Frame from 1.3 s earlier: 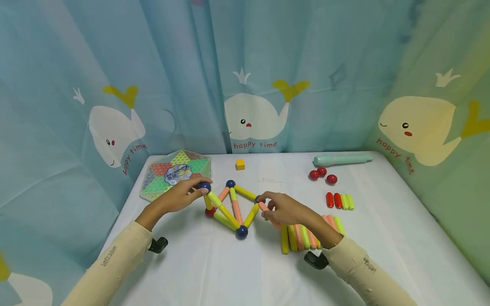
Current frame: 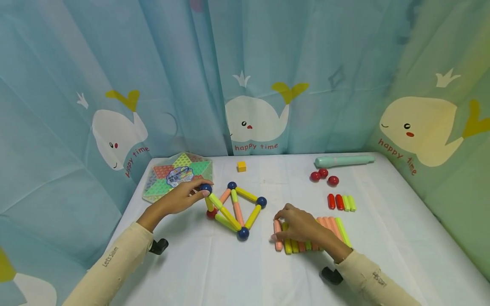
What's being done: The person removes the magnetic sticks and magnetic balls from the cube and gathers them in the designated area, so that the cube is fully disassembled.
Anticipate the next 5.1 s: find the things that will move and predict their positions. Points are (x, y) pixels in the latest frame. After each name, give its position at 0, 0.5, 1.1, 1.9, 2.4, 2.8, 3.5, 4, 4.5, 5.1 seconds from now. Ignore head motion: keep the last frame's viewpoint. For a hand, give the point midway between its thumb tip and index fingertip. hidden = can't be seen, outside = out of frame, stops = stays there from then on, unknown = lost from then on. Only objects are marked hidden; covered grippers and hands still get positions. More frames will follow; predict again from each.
short green magnetic stick: (216, 201) (216, 201) (216, 201) (215, 198) (215, 197) (215, 197) (222, 191) (263, 185) (359, 194) (363, 202)
right hand: (282, 230) (284, 234) (243, 209) (224, 200) (222, 201) (222, 201) (228, 196) (268, 190) (360, 191) (369, 199)

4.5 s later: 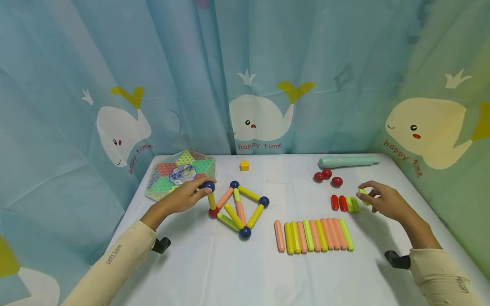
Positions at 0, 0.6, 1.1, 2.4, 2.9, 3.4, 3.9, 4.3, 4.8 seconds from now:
long yellow magnetic stick: (234, 216) (234, 216) (234, 216) (233, 216) (230, 222) (265, 207) (357, 223) (360, 233) (355, 234)
right hand: (364, 193) (373, 201) (369, 197) (249, 228) (248, 227) (279, 217) (371, 235) (377, 248) (366, 242)

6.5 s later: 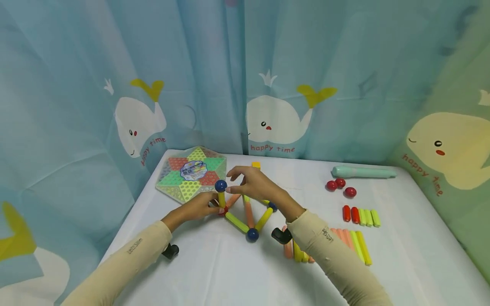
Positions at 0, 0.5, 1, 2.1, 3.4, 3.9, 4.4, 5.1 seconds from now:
blue magnetic ball: (220, 185) (221, 185) (221, 184) (339, 185) (350, 182) stops
long yellow magnetic stick: (221, 200) (221, 202) (221, 201) (223, 199) (224, 198) (225, 198) (225, 197) (291, 206)
right hand: (237, 185) (227, 189) (227, 188) (346, 187) (353, 170) (245, 190) (230, 195) (291, 197)

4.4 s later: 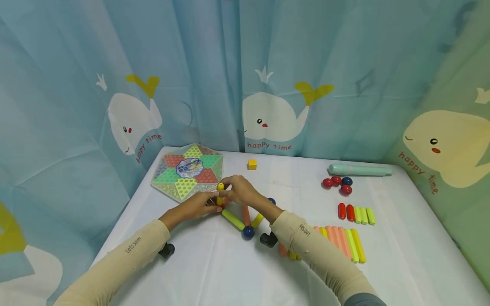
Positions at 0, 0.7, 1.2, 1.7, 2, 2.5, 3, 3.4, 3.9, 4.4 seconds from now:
long yellow magnetic stick: (220, 195) (287, 204) (368, 247) (374, 252) (372, 252) (371, 253) (367, 244) stops
blue magnetic ball: (271, 201) (271, 201) (271, 201) (271, 201) (271, 201) (271, 201) (271, 201) (269, 209) stops
right hand: (226, 193) (286, 195) (365, 229) (382, 239) (378, 243) (375, 247) (353, 227) (289, 207) (276, 212) (274, 217)

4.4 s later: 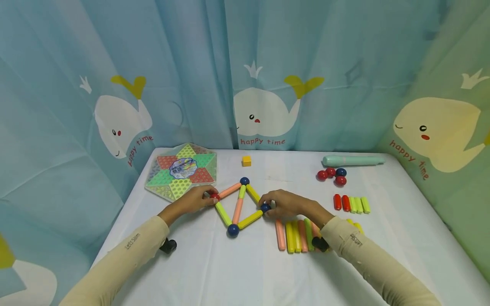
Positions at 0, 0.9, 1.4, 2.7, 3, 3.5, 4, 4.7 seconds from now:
blue magnetic ball: (265, 207) (269, 204) (301, 195) (351, 173) stops
right hand: (271, 212) (273, 211) (306, 197) (362, 175) (364, 175) (325, 185) (257, 223) (251, 231)

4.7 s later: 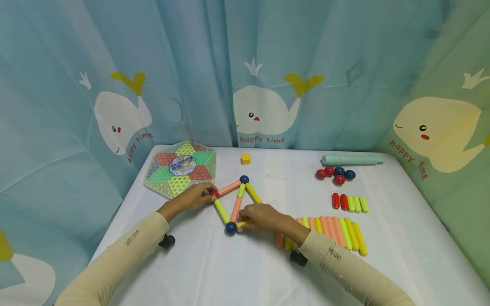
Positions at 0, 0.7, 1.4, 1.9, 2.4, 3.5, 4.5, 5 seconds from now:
long yellow magnetic stick: (247, 224) (260, 233) (368, 229) (370, 232) (367, 237) (353, 232) stops
long yellow magnetic stick: (253, 194) (253, 194) (253, 194) (253, 194) (253, 194) (255, 197) (262, 196) (299, 202)
right hand: (249, 229) (256, 227) (364, 216) (374, 219) (372, 228) (259, 188) (265, 187) (301, 193)

